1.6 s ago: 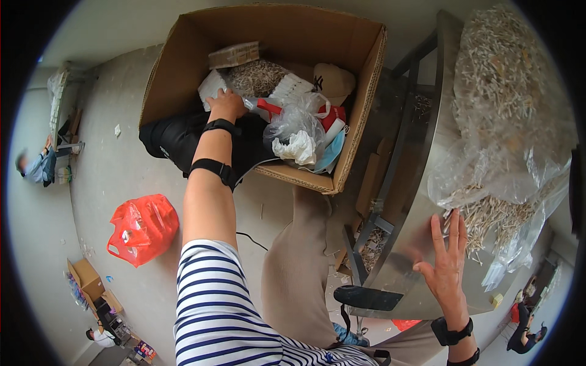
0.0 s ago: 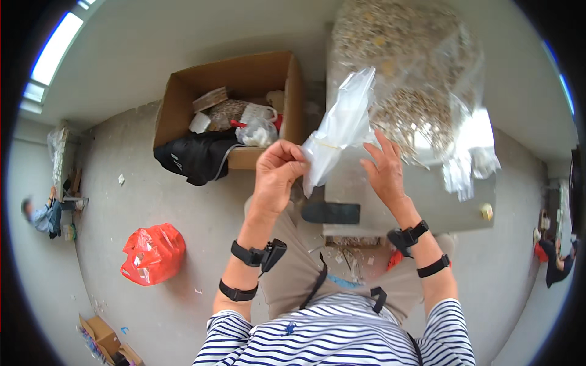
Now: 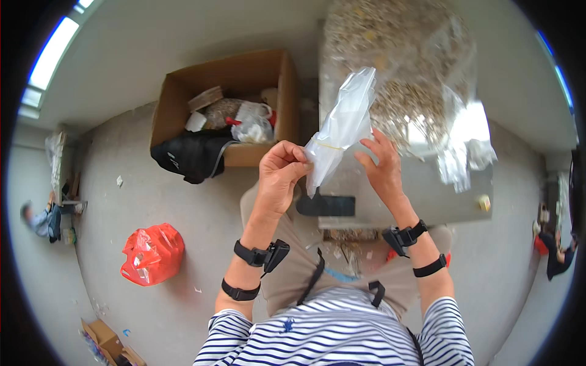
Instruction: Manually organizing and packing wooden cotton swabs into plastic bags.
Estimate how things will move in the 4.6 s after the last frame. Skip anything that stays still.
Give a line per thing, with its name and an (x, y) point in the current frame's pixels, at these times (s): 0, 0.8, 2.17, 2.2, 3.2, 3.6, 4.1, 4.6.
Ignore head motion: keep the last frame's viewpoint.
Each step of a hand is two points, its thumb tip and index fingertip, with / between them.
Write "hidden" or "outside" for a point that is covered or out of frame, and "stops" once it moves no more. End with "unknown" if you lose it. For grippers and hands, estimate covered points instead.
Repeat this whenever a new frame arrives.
rolled bundle of clear plastic bags: (341, 130) (382, 198) (370, 207) (371, 207) (375, 204) (371, 207) (367, 208) (365, 184)
clear zip bag: hidden hidden (371, 203) (371, 204) (371, 207) (356, 223) (352, 219) (320, 213)
left hand: (307, 163)/(300, 157) (384, 240)/(388, 239) (368, 226)/(368, 231) (368, 226)/(368, 231) (362, 214)/(355, 218) (345, 194)/(345, 205) (332, 185)/(330, 195) (274, 186)/(271, 200)
right hand: (357, 161)/(365, 138) (397, 221)/(391, 217) (385, 229)/(381, 219) (385, 229)/(381, 219) (389, 223)/(386, 218) (385, 230)/(380, 221) (382, 231)/(375, 222) (386, 208)/(382, 198)

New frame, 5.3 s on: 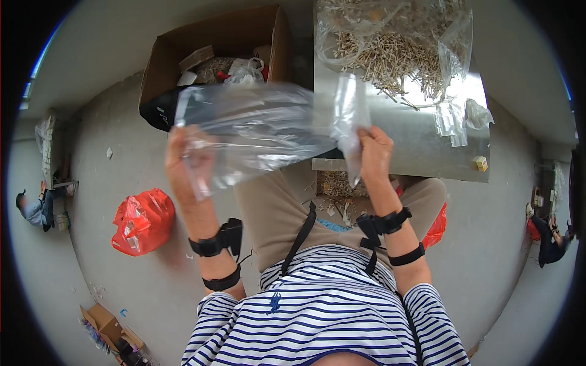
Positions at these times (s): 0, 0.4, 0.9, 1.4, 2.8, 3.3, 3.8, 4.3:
rolled bundle of clear plastic bags: (349, 124) (319, 105) (236, 61) stops
clear zip bag: (252, 130) (184, 151) (184, 167) (209, 149) (387, 191) (392, 212) (394, 209) (393, 195)
left hand: (176, 132)/(180, 143) (134, 168)/(140, 171) (152, 173)/(155, 178) (142, 140)/(157, 160) (392, 196)/(386, 193) (367, 174)/(364, 165) (335, 179)/(338, 168) (336, 188)/(334, 184)
right hand: (357, 132)/(353, 131) (322, 102)/(328, 109) (233, 56)/(237, 60) (260, 118)/(261, 131) (384, 212)/(390, 205) (411, 223)/(407, 224) (447, 210)/(442, 208) (450, 196)/(447, 197)

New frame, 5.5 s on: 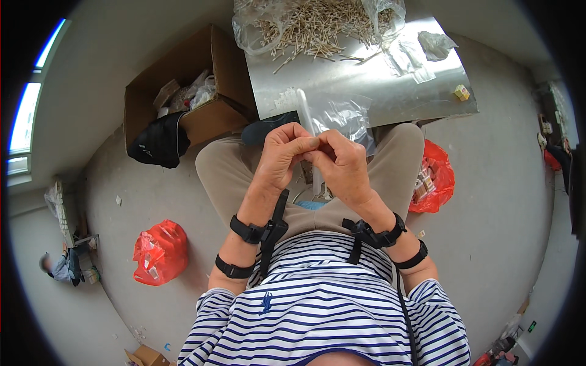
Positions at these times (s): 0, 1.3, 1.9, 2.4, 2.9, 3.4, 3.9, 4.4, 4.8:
clear zip bag: (334, 128) (333, 153) (321, 93) (309, 78) (301, 127) (335, 147) (336, 129) (332, 139) (333, 128)
left hand: (314, 139)/(307, 140) (309, 94)/(311, 81) (298, 47)/(307, 41) (296, 61)/(293, 62) (318, 116)/(313, 124) (331, 121)/(332, 128) (341, 135)/(338, 138) stops
right hand: (314, 148)/(320, 143) (348, 139)/(351, 141) (349, 62)/(350, 65) (340, 69)/(341, 72) (324, 133)/(331, 136) (347, 139)/(347, 151) (339, 148)/(352, 152) (342, 149)/(345, 158) (340, 149)/(349, 153)

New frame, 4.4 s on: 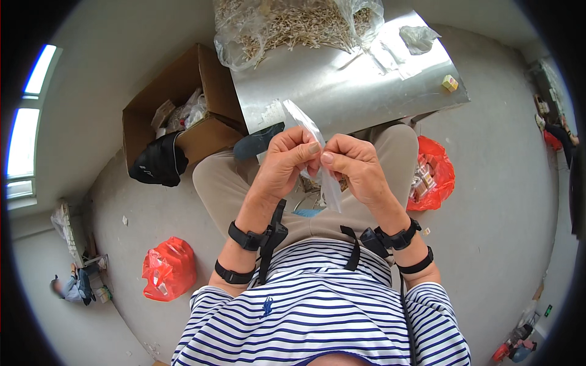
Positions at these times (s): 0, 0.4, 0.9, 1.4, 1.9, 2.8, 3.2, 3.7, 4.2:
clear zip bag: (311, 146) (313, 136) (312, 155) (311, 153) (310, 148) (315, 139) (300, 136) (302, 128) (301, 127)
left hand: (315, 145)/(313, 146) (316, 141)/(315, 143) (316, 147)/(312, 153) (315, 144)/(314, 148) (311, 140)/(306, 145) (333, 164)/(327, 161) (290, 147)/(289, 132) (277, 143)/(272, 145) (277, 145)/(277, 148)
right hand: (323, 156)/(327, 164) (322, 155)/(331, 159) (315, 164)/(322, 165) (319, 157)/(323, 161) (317, 157)/(327, 158) (327, 138)/(332, 149) (332, 135)/(339, 137) (288, 162)/(298, 147) (286, 155)/(291, 154)

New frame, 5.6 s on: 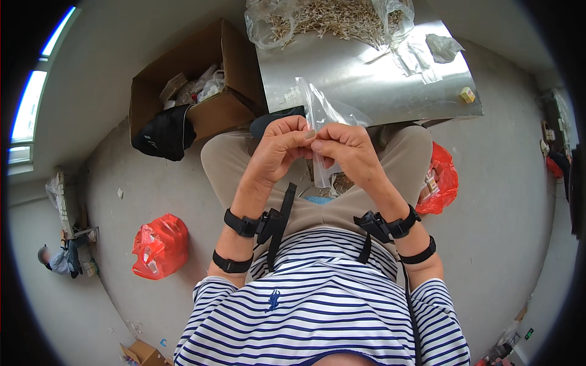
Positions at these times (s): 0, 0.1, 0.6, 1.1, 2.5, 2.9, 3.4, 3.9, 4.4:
clear zip bag: (328, 121) (328, 121) (323, 119) (322, 116) (325, 120) (312, 118) (324, 87) (299, 87) (287, 106)
left hand: (311, 132)/(308, 133) (311, 133)/(308, 136) (315, 134)/(313, 140) (313, 132)/(313, 141) (290, 107)/(289, 101) (337, 143)/(350, 137) (336, 102)/(334, 80) (282, 64)/(303, 50) (263, 53)/(310, 43)
right hand: (316, 143)/(316, 149) (318, 141)/(316, 147) (327, 136)/(332, 141) (330, 133)/(334, 136) (367, 110)/(370, 108) (357, 101)/(364, 102) (330, 124)/(333, 116) (301, 144)/(302, 133) (298, 151)/(315, 123)

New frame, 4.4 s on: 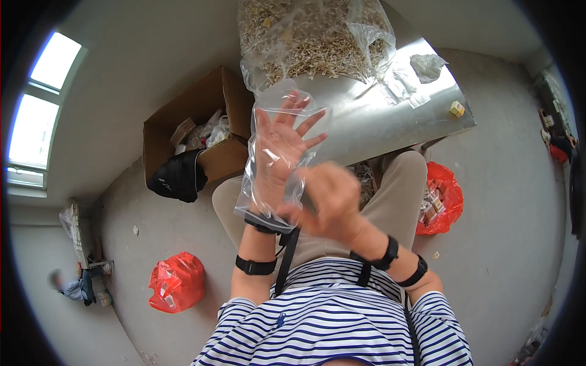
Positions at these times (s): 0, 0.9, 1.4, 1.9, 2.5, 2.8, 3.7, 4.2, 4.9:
clear zip bag: (282, 154) (306, 152) (321, 132) (317, 120) (274, 118) (266, 113) (281, 109) (318, 106) (319, 110)
small packet of cotton swabs: hidden hidden hidden hidden hidden hidden (437, 202) (382, 125) (372, 127)
small packet of cotton swabs: hidden hidden hidden hidden hidden hidden (438, 202) (389, 116) (391, 112)
left hand: (256, 109)/(296, 93) (273, 162)/(294, 152) (290, 145)/(285, 133) (280, 128)/(276, 124) (243, 111)/(234, 103) (241, 109)/(229, 101) (245, 107)/(241, 97) (283, 103)/(280, 101) (295, 112)/(294, 111)
right hand: (292, 196)/(303, 170) (352, 123)/(364, 122) (339, 141)/(347, 142) (394, 143)/(398, 142) (417, 195)/(428, 188) (420, 194)/(427, 190) (435, 205)/(437, 202) (389, 122)/(391, 118) (371, 143)/(380, 122)

